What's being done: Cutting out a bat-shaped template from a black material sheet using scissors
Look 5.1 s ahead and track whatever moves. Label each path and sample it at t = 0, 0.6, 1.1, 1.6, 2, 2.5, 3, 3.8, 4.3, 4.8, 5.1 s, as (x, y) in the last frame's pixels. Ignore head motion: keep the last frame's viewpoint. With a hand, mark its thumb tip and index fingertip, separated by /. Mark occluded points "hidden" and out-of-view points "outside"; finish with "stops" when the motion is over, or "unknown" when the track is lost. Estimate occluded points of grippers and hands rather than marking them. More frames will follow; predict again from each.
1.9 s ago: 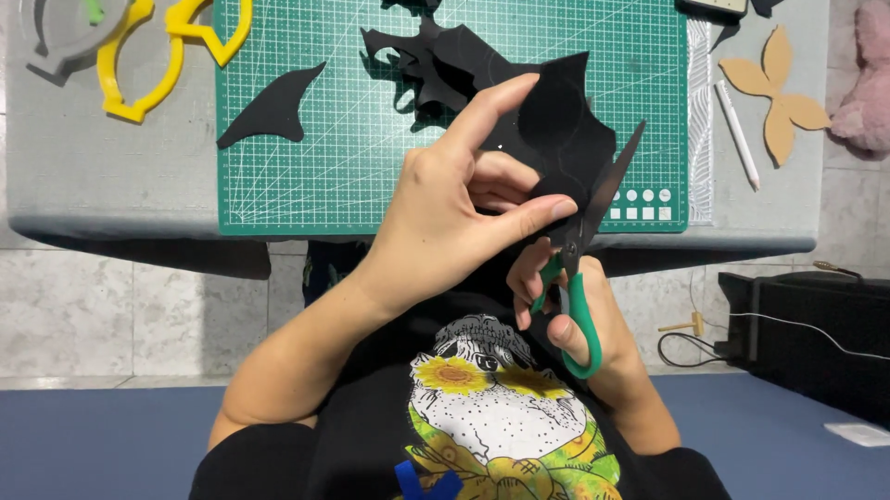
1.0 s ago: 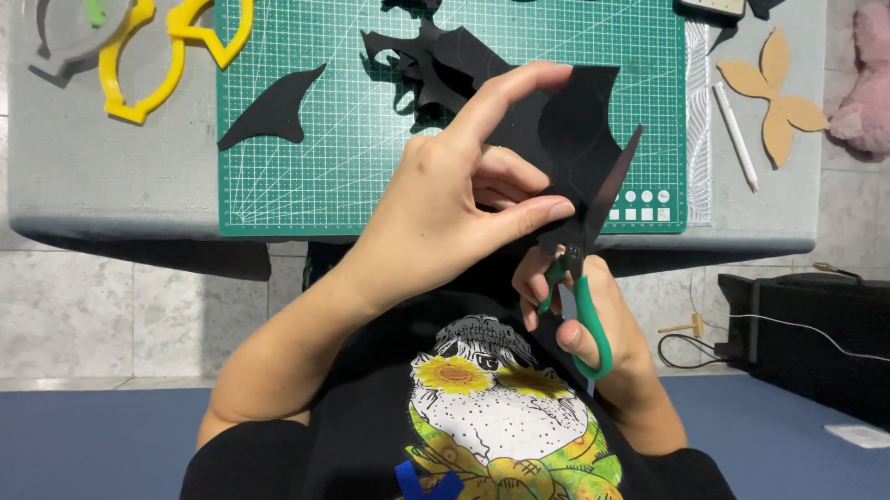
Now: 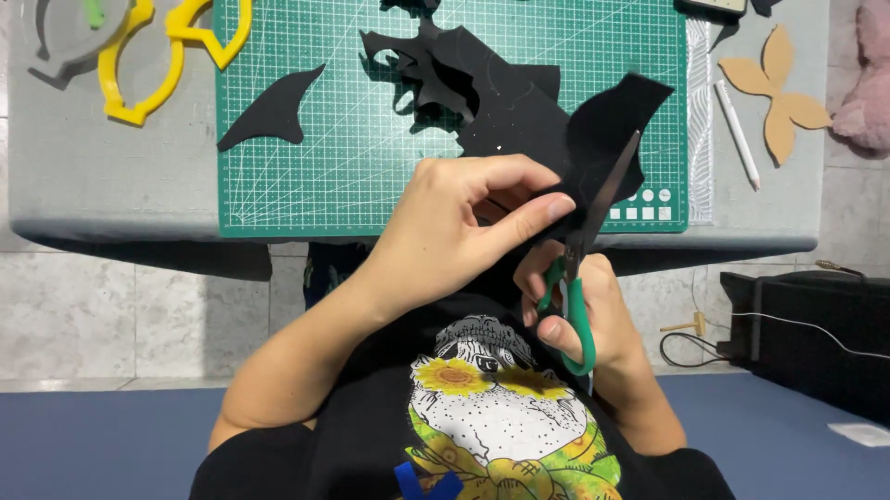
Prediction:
small black rounded cutout piece: (595, 167) (594, 176) (597, 182) (603, 183) (603, 186) (578, 189) (573, 195) (578, 200) (576, 200) (585, 202) (588, 210)
left hand: (567, 206)/(559, 212) (565, 212)/(554, 218) (564, 213)/(561, 213) (564, 213)/(565, 212) (567, 205)/(561, 213) (557, 203)/(552, 212) (562, 213)/(546, 227) (571, 194)/(553, 210) (570, 194)/(551, 210) (582, 191)/(571, 205) (580, 203)/(558, 218)
right hand: (545, 323)/(542, 303) (557, 329)/(554, 313) (569, 326)/(555, 307) (578, 330)/(584, 309) (575, 329)/(582, 309) (559, 322)/(558, 310) (537, 324)/(531, 302) (536, 321)/(531, 294) (535, 314)/(532, 294) (548, 313)/(532, 288) (548, 319)/(521, 292)

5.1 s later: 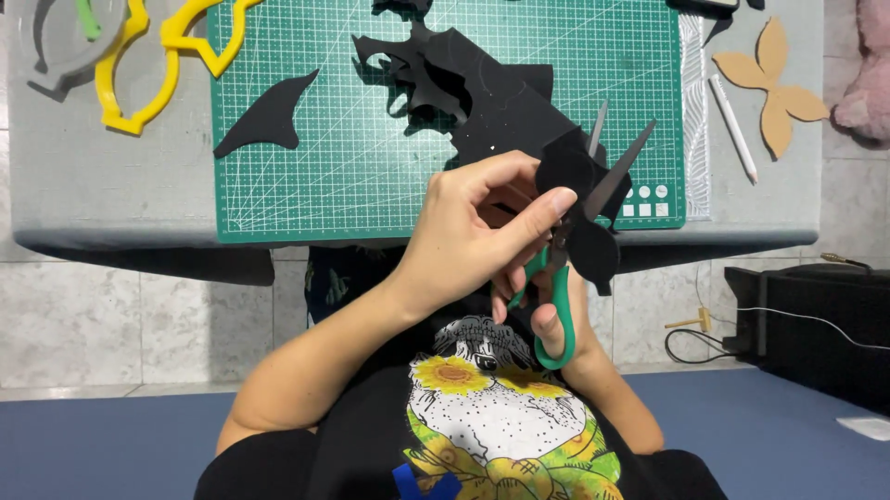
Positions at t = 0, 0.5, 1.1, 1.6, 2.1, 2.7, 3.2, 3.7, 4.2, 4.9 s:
green-handled scissors: (562, 239) (563, 238) (559, 238) (567, 237) (567, 237) (567, 241) (564, 243) (568, 248) (573, 249) (574, 253)
small black rounded cutout piece: (578, 206) (576, 205) (567, 204) (567, 206) (560, 207) (552, 216) (547, 218) (541, 225) (553, 222) (551, 223)
left hand: (570, 199)/(549, 215) (569, 201)/(521, 230) (564, 188)/(527, 207) (564, 194)/(523, 216) (560, 191)/(554, 197) (559, 200)/(548, 207) (559, 206)/(556, 206) (556, 209)/(547, 218) (566, 210)/(560, 218) (558, 212)/(553, 219)
right hand: (542, 316)/(517, 290) (544, 317)/(521, 290) (527, 307)/(521, 293) (540, 307)/(528, 289) (543, 312)/(533, 293) (547, 312)/(533, 316) (545, 318)/(528, 319) (548, 323)/(551, 311) (557, 326)/(528, 311) (552, 325)/(568, 312)

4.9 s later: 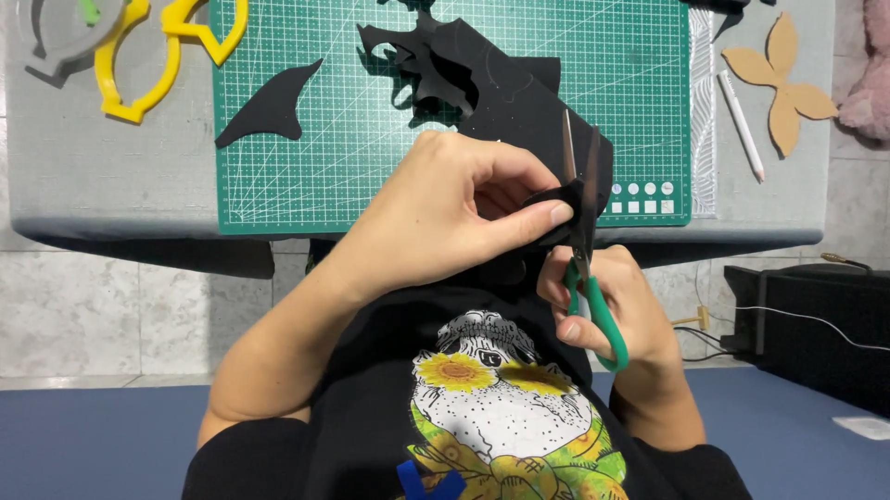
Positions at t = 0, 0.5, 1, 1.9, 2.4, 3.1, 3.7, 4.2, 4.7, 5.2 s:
green-handled scissors: (580, 253) (582, 253) (587, 249) (573, 182) (637, 196) (546, 148) (792, 44) outside (761, 114) (708, 141)
large black material sheet: (510, 106) (510, 106) (510, 106) (510, 106) (510, 106) (510, 106) (510, 106) (510, 106) (510, 106) (544, 144)
small black rounded cutout piece: (559, 222) (563, 225) (562, 226) (560, 203) (545, 182) (352, 290) (370, 164) hidden hidden hidden
left hand: (566, 211)/(560, 219) (568, 209)/(566, 215) (573, 204)/(567, 215) (570, 158)/(561, 167) (550, 138)/(539, 152) (348, 267)/(347, 267) (345, 119)/(342, 125) outside (435, 176)/(429, 141) (411, 85)/(464, 89)
right hand: (557, 325)/(572, 312) (573, 329)/(569, 303) (566, 323)/(579, 305) (529, 252)/(532, 255) (566, 233)/(577, 248) (500, 181)/(556, 152) (686, 85)/(711, 85) outside (712, 139)/(692, 155) (616, 190)/(655, 181)

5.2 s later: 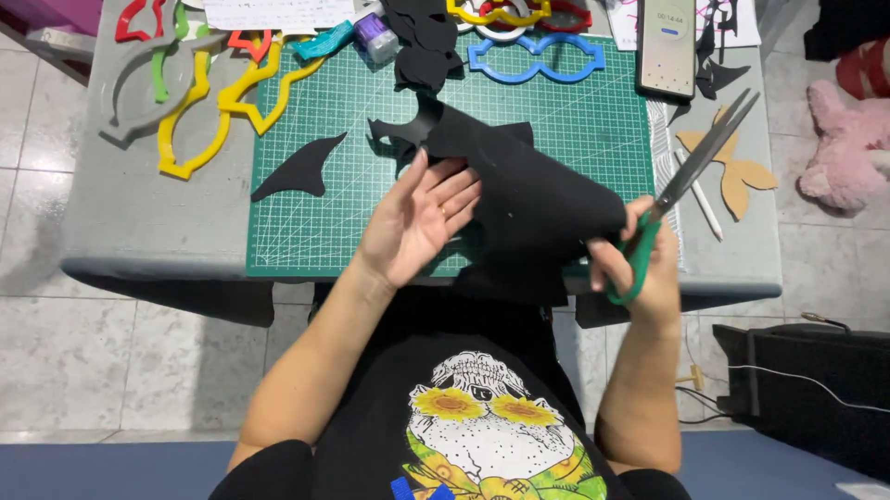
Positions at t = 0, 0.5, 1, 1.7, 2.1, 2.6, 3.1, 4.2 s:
green-handled scissors: (666, 203) (691, 193) (541, 304) (495, 282) (497, 283) (499, 286) (496, 285) (490, 285)
large black material sheet: (528, 197) (536, 184) (497, 171) (488, 179) (488, 181) (488, 183) (486, 180) (472, 184)
left hand: (421, 153)/(464, 158) (477, 174)/(487, 157) (481, 204)/(453, 202) (475, 233)/(427, 215) (478, 234)/(427, 214) (479, 235)/(428, 215) (483, 224)/(426, 218) (473, 251)/(456, 253)
right hand: (593, 242)/(626, 235) (622, 220)/(656, 220) (541, 373)/(536, 364) (487, 330)/(488, 326) (485, 333)/(494, 328) (483, 336)/(496, 333) (479, 333)/(492, 333) (490, 336)/(473, 341)

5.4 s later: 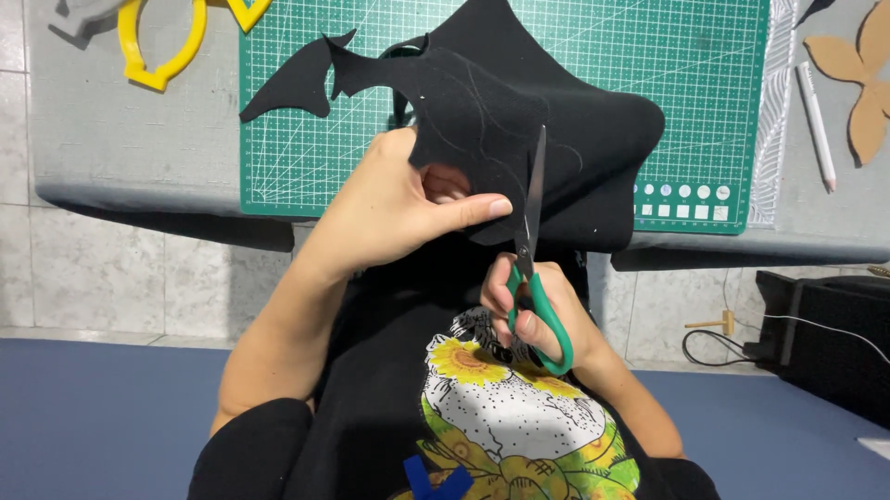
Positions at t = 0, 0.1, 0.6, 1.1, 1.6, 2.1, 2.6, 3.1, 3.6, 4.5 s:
green-handled scissors: (526, 250) (525, 251) (530, 260) (534, 260) (537, 262) (537, 266) (543, 269) (541, 273) (548, 277) (553, 272)
large black material sheet: (528, 136) (528, 136) (532, 141) (542, 147) (538, 146) (545, 153) (545, 154) (550, 156) (551, 159) (559, 164)
left hand: (505, 208)/(467, 199) (505, 208)/(459, 207) (507, 213)/(468, 196) (514, 225)/(483, 200) (513, 217)/(487, 184) (515, 236)/(478, 201) (519, 236)/(453, 188) (520, 244)/(452, 193) (514, 253)/(498, 204) (527, 244)/(472, 191)
right hand: (519, 322)/(508, 310) (519, 324)/(510, 312) (517, 327)/(518, 323) (529, 329)/(521, 320) (530, 332)/(530, 327) (538, 337)/(530, 323) (536, 340)/(544, 331) (545, 348)/(538, 329) (544, 353)/(553, 332) (554, 350)/(565, 326)

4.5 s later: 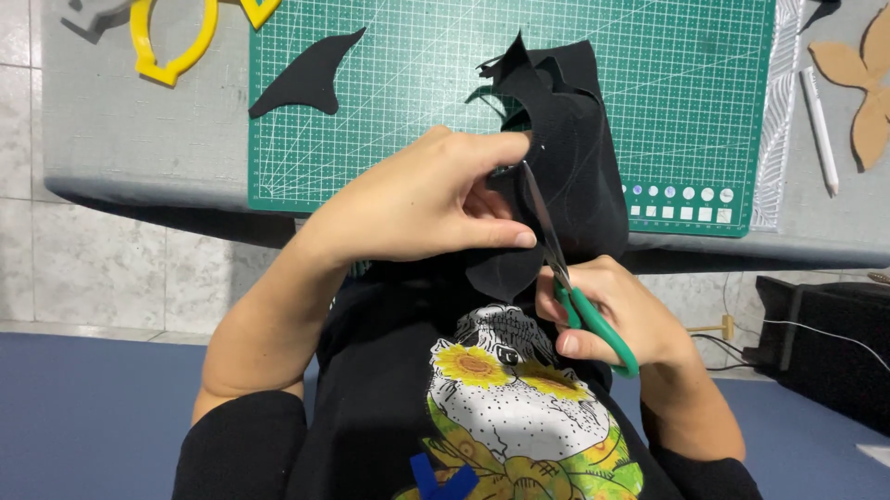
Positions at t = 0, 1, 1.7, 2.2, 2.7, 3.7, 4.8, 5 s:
green-handled scissors: (559, 271) (548, 277) (543, 283) stops
large black material sheet: (567, 164) (571, 167) (575, 168) (578, 161) (586, 158) (588, 163) (593, 166) (593, 169)
left hand: (533, 243)/(480, 189) (525, 232)/(481, 194) (525, 249)/(520, 195) (523, 227)/(460, 207) (515, 222)/(496, 235) (500, 234)/(506, 221) (503, 231)/(512, 220) (503, 240)/(509, 233)
right hand: (560, 348)/(569, 326) (545, 347)/(546, 337) (528, 347)/(528, 343) (519, 342)/(526, 345) (518, 343)/(508, 350) (527, 335)/(502, 339) (525, 328)/(516, 344) (534, 330)/(511, 337)

